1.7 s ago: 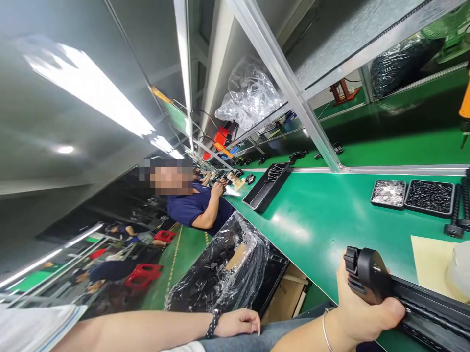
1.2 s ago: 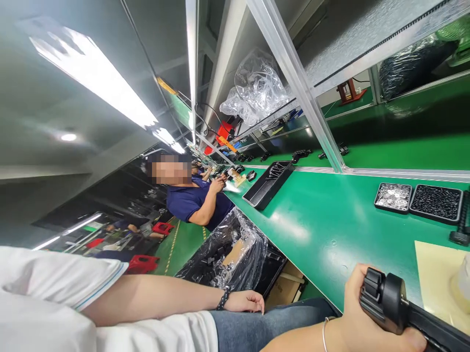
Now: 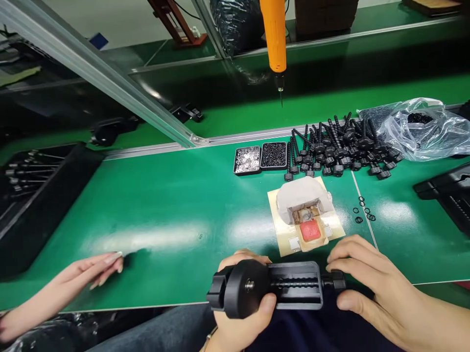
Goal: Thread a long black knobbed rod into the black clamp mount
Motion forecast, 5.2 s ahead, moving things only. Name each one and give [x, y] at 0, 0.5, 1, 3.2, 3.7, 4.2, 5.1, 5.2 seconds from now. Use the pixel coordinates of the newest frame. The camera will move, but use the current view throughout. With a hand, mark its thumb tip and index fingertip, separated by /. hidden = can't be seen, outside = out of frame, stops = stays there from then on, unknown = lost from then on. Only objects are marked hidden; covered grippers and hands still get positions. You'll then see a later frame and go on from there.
black clamp mount: [268, 287] [268, 286] [265, 287] [294, 277] stops
long black knobbed rod: [305, 285] [305, 284] [305, 282] [361, 241] [323, 274] [333, 295] [321, 308] [321, 308]
right hand: [341, 293]/[329, 275] [337, 287]/[328, 277] [328, 284]/[323, 280] [432, 310]/[391, 267] [368, 267]/[336, 246] [327, 247]/[324, 261] [324, 268]/[312, 287] [325, 271]/[313, 288]

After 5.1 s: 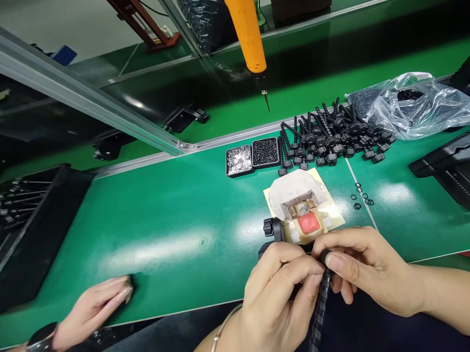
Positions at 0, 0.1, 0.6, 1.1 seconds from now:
right hand: [320, 260]/[313, 278] [321, 262]/[314, 280] [337, 263]/[312, 265] [338, 278]/[315, 274]

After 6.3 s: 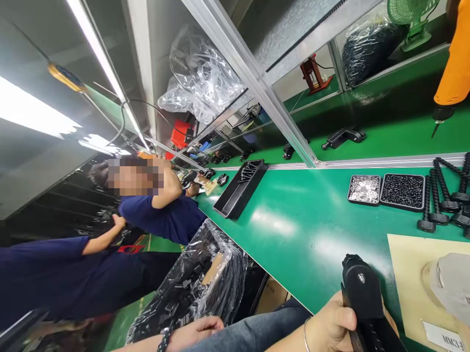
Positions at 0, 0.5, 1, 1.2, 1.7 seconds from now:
black clamp mount: [369, 318] [366, 301] [364, 285] [397, 337] [391, 342]

